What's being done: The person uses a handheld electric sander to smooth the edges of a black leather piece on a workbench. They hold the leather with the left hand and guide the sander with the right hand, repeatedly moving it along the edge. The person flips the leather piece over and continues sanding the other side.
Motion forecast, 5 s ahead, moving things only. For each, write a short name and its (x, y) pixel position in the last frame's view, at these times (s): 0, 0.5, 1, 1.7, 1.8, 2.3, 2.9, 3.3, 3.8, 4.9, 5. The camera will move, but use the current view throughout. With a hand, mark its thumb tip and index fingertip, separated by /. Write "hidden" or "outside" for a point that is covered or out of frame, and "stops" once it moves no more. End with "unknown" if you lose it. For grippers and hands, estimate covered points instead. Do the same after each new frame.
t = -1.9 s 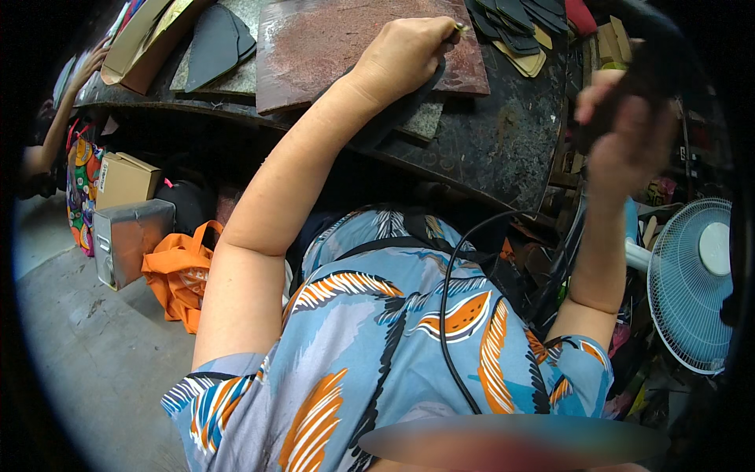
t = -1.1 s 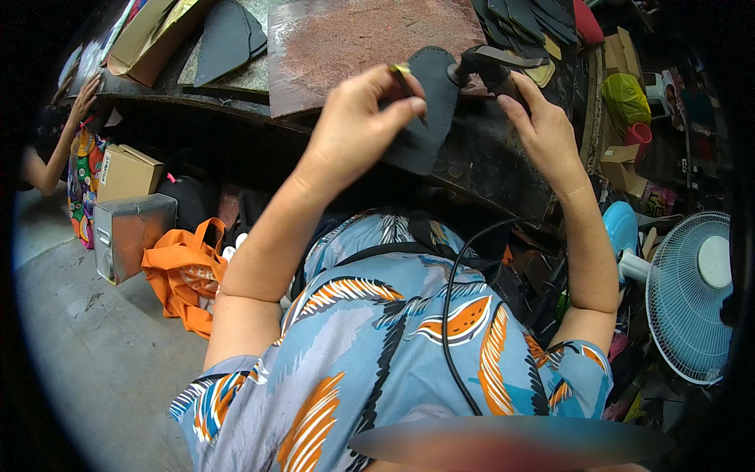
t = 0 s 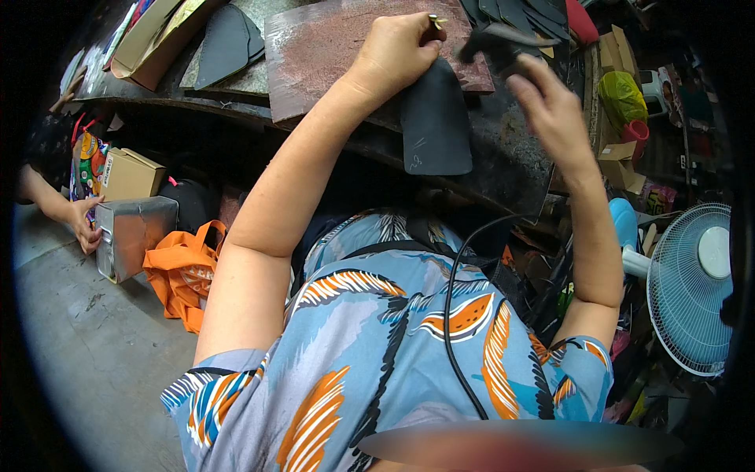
black-handled hammer: (501, 50) (497, 60) (513, 53) (491, 75) (492, 74) (492, 73) (521, 52) (494, 72) (527, 52) (500, 75) (501, 74)
small metal hole punch: (433, 25) (429, 27) (430, 24) (414, 22) (411, 21) (417, 23) (445, 29) (426, 24) (455, 35) (427, 27) (424, 25)
black leather piece: (435, 116) (438, 117) (437, 117) (450, 113) stops
right hand: (521, 75)/(522, 48) (508, 95)/(515, 70) (530, 85)/(529, 58) (506, 106)/(512, 83) (506, 107)/(512, 84) (508, 105)/(513, 85) (523, 91)/(527, 66) (508, 104)/(515, 78) (531, 87)/(540, 65) (511, 107)/(518, 82) (512, 107)/(519, 82)

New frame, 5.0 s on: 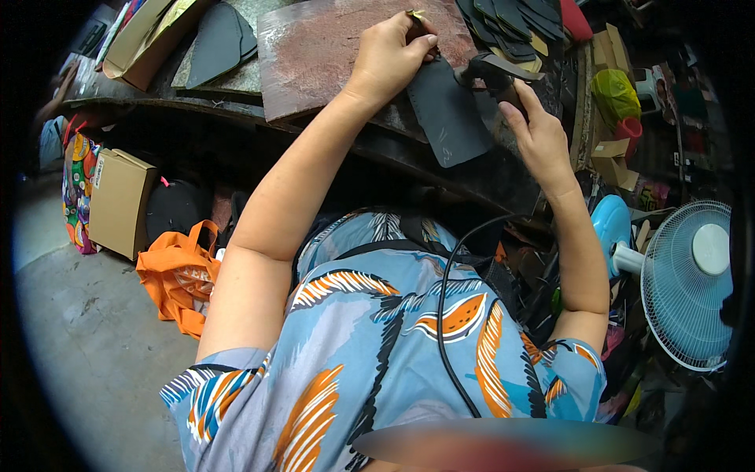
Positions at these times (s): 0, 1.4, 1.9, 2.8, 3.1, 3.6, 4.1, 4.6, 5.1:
black-handled hammer: (494, 72) (491, 71) (622, 55) (620, 48) (521, 55) (497, 67) (617, 60) (500, 68) (532, 59)
small metal hole punch: (418, 22) (412, 21) (458, 37) (443, 29) (448, 34) (423, 25) (472, 42) (435, 27) (466, 41)
black leather piece: (447, 111) (453, 103) (460, 106) (456, 103) (461, 104) (457, 103) (467, 108) (460, 103) (469, 107)
left hand: (433, 38)/(431, 31) (427, 38)/(422, 30) (439, 48)/(444, 42) (440, 45)/(440, 37) (442, 45)/(444, 36) (439, 41)/(435, 35) (457, 52)/(456, 45) (445, 45)/(442, 36) (459, 53)/(458, 46)
right hand: (506, 105)/(513, 80) (507, 105)/(513, 80) (579, 77)/(572, 44) (594, 81)/(593, 40) (526, 90)/(530, 66) (510, 101)/(516, 76) (600, 93)/(584, 67) (513, 99)/(519, 77) (534, 92)/(539, 71)

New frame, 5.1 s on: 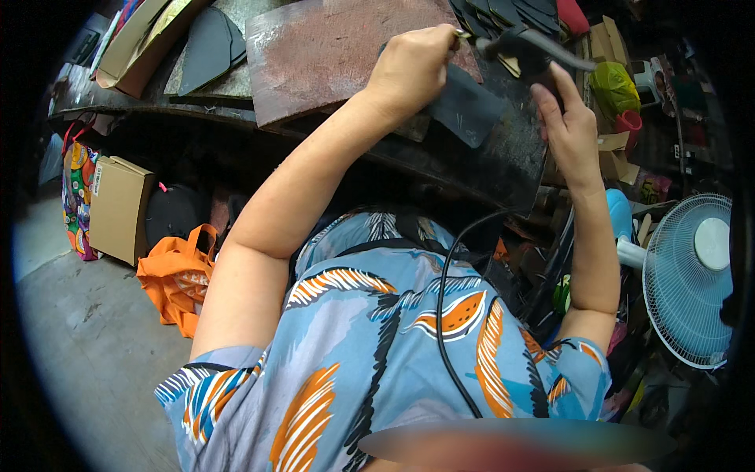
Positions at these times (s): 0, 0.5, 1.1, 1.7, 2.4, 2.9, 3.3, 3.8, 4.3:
black-handled hammer: (526, 53) (520, 56) (499, 67) (497, 62) (497, 62) (649, 87) (502, 60) (660, 118) (503, 64)
small metal hole punch: (458, 37) (438, 29) (424, 26) (422, 22) (422, 20) (461, 32) (430, 20) (471, 34) (440, 22)
black leather piece: (462, 104) (455, 101) (451, 90) (451, 90) (453, 91) (460, 92) (454, 91) (463, 93) (455, 91)
left hand: (451, 49)/(449, 42) (446, 47)/(441, 38) (430, 42)/(429, 33) (436, 39)/(432, 31) (439, 38)/(429, 33) (454, 46)/(452, 39) (444, 37)/(436, 31) (458, 47)/(461, 40) (453, 40)/(446, 32)
right hand: (529, 87)/(534, 64) (533, 92)/(538, 65) (514, 100)/(521, 76) (514, 88)/(519, 63) (511, 94)/(519, 71) (618, 86)/(608, 51) (518, 90)/(523, 68) (614, 91)/(600, 55) (511, 94)/(520, 70)

